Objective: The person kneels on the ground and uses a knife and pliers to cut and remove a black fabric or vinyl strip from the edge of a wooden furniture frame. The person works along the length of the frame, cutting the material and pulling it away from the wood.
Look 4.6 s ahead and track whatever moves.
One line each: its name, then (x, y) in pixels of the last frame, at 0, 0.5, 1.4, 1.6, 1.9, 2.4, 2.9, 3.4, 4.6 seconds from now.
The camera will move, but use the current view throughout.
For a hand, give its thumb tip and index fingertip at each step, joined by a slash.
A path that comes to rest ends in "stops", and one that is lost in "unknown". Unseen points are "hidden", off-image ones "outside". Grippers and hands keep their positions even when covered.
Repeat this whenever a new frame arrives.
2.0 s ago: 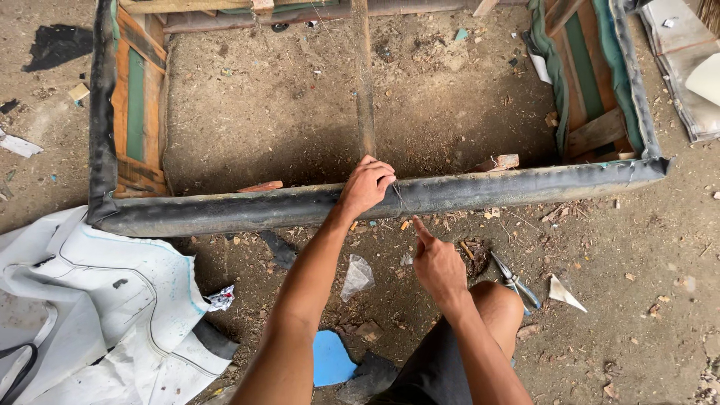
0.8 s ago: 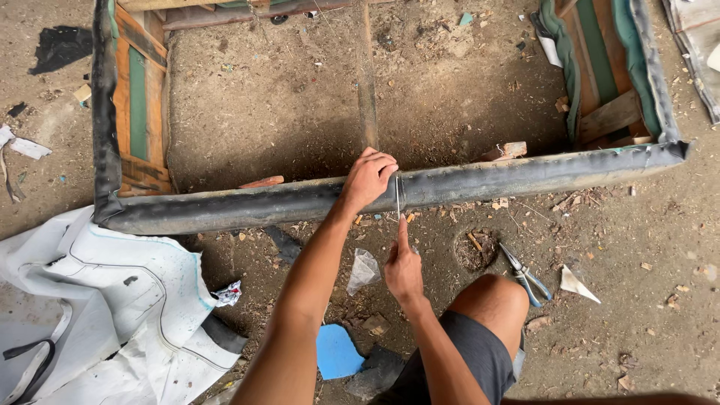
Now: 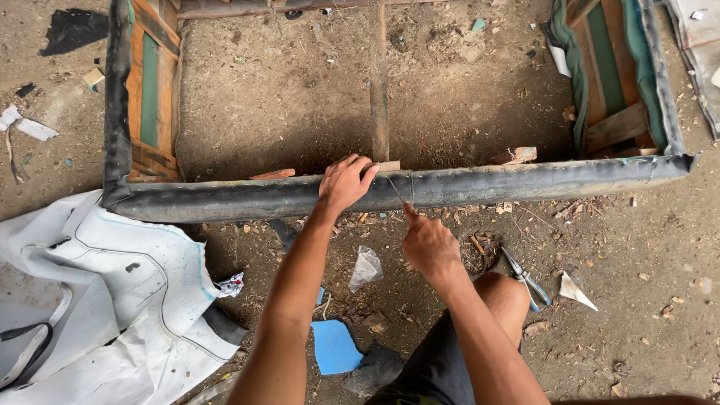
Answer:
thin screwdriver-like tool with dark handle: (406, 206) (396, 209) (394, 215) (391, 210) (387, 203) (379, 212) (380, 213) (424, 240) (372, 292)
left hand: (376, 167)/(369, 165) (374, 166)/(368, 164) (365, 167)/(363, 169) (365, 166)/(363, 168) (364, 166)/(363, 168) (364, 164)/(362, 165) (362, 166)/(361, 167) (362, 164)/(361, 164) (358, 171)/(351, 177)
right hand: (420, 224)/(411, 205) (403, 242)/(403, 212) (405, 238)/(400, 216) (403, 233)/(395, 211) (406, 220)/(395, 207) (382, 244)/(385, 211) (381, 244)/(383, 215) (438, 267)/(429, 234) (376, 293)/(370, 289)

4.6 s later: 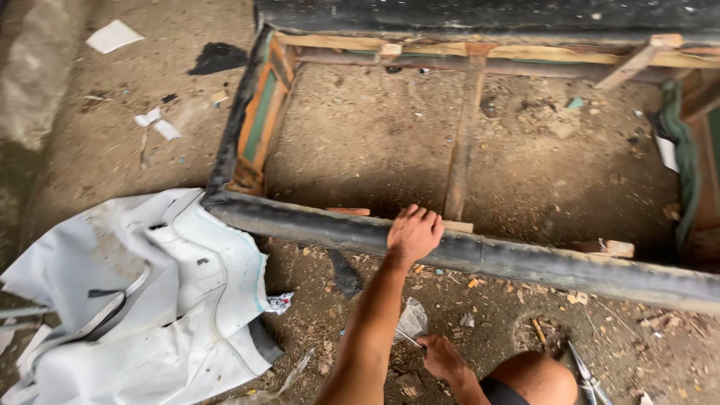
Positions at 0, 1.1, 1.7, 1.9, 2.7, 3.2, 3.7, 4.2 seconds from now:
thin screwdriver-like tool with dark handle: (420, 344) (435, 304) stops
blue-handled needle-nose pliers: (588, 380) (588, 380) (588, 386) (599, 390) (608, 304) (614, 322) (634, 312) (619, 302)
left hand: (438, 219)/(429, 223) (440, 212)/(433, 210) (562, 243)/(554, 234) (574, 240)/(560, 239) stops
right hand: (424, 347)/(418, 341) (617, 348)/(602, 332) (579, 392)/(595, 379) (605, 391)/(598, 377) (595, 311)/(588, 292) (596, 310)/(603, 303) (621, 321)/(621, 325) (614, 306)/(610, 305)

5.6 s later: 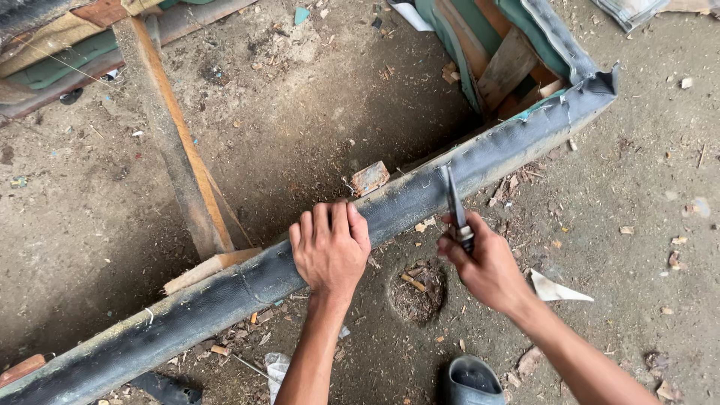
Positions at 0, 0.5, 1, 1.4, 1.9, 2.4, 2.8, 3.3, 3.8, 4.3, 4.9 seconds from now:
blue-handled needle-nose pliers: (462, 231) (452, 208) (456, 230) (473, 224) (480, 215) (449, 223) (481, 239) (472, 210) (493, 218) (509, 198) (480, 194)
left hand: (350, 204)/(341, 206) (349, 201)/(341, 206) (348, 204)/(339, 205) (348, 202)/(339, 203) (350, 203)/(341, 202) (346, 204)/(338, 203) (351, 202)/(338, 197) (430, 180)/(425, 156) (432, 178)/(429, 152) (437, 179)/(452, 143) (427, 175)/(441, 137)
right hand: (445, 237)/(440, 221) (471, 218)/(468, 215) (437, 239)/(429, 224) (462, 239)/(457, 236) (475, 233)/(491, 247) (434, 218)/(437, 217) (456, 272)/(474, 214) (455, 246)/(460, 201) (475, 241)/(479, 200) (502, 225)/(501, 224) (470, 212)/(473, 191)

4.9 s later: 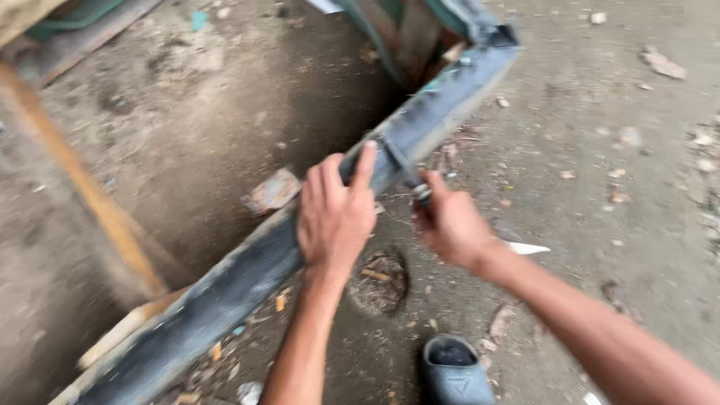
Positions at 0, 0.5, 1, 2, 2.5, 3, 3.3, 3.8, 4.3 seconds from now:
blue-handled needle-nose pliers: (420, 189) (440, 154) (487, 144) (432, 174) (449, 165) (433, 169) (438, 173) (448, 155) (443, 173)
right hand: (413, 209)/(413, 187) (435, 174)/(442, 140) (491, 188)/(499, 143) (414, 180)/(418, 177) (451, 192)/(455, 189) (427, 182)/(433, 175) (422, 180)/(429, 170) (463, 169)/(465, 159) (416, 178)/(415, 177)

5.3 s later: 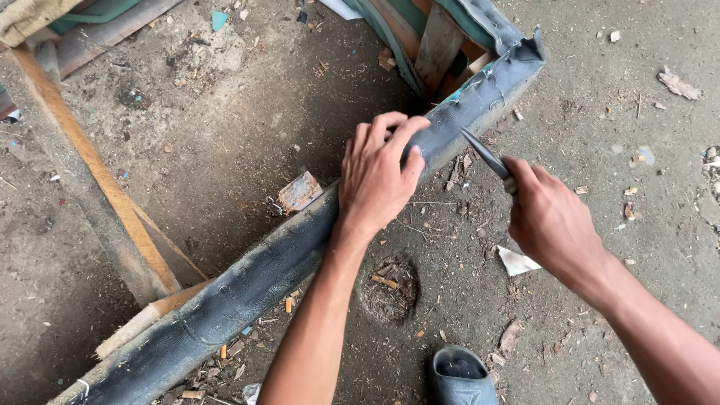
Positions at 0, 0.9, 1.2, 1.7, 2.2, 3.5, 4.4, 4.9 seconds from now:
blue-handled needle-nose pliers: (510, 182) (476, 176) (494, 177) (489, 158) (468, 167) (430, 323) (372, 262) (396, 281)
left hand: (415, 152)/(420, 130) (416, 143)/(415, 106) (417, 147)/(423, 107) (417, 142)/(422, 109) (414, 147)/(418, 114) (311, 236)/(300, 224) (313, 234)/(300, 219) (312, 237)/(296, 224)
right hand: (518, 190)/(509, 164) (452, 183)/(447, 180) (482, 200)/(479, 179) (477, 178)/(484, 177) (454, 180)/(450, 175) (426, 353)/(413, 326) (363, 291)/(363, 297) (373, 285)/(371, 280)

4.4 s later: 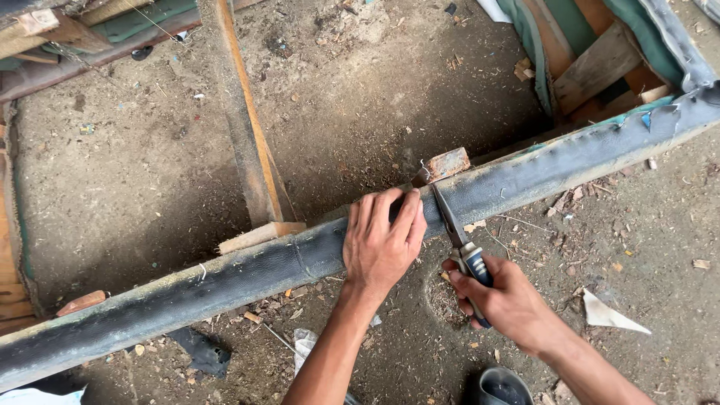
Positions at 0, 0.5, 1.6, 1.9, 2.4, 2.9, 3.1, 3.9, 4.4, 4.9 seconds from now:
blue-handled needle-nose pliers: (468, 253) (484, 279) (449, 252) (444, 260) (437, 270) (432, 257) (430, 255) (416, 281) (406, 274) (438, 326)
left hand: (420, 208)/(413, 190) (419, 211)/(407, 194) (400, 211)/(400, 196) (397, 210)/(398, 195) (359, 207)/(357, 193) (360, 204)/(359, 192) (360, 206)/(360, 191) (349, 203)/(351, 186) (352, 203)/(352, 188) (375, 215)/(354, 201)
right hand: (451, 277)/(447, 283) (459, 275)/(456, 269) (445, 276)/(449, 254) (427, 270)/(431, 246) (438, 301)/(431, 292) (422, 286)/(431, 292) (421, 280)/(431, 252) (412, 308)/(408, 300) (393, 290)/(394, 274) (417, 337)/(415, 309)

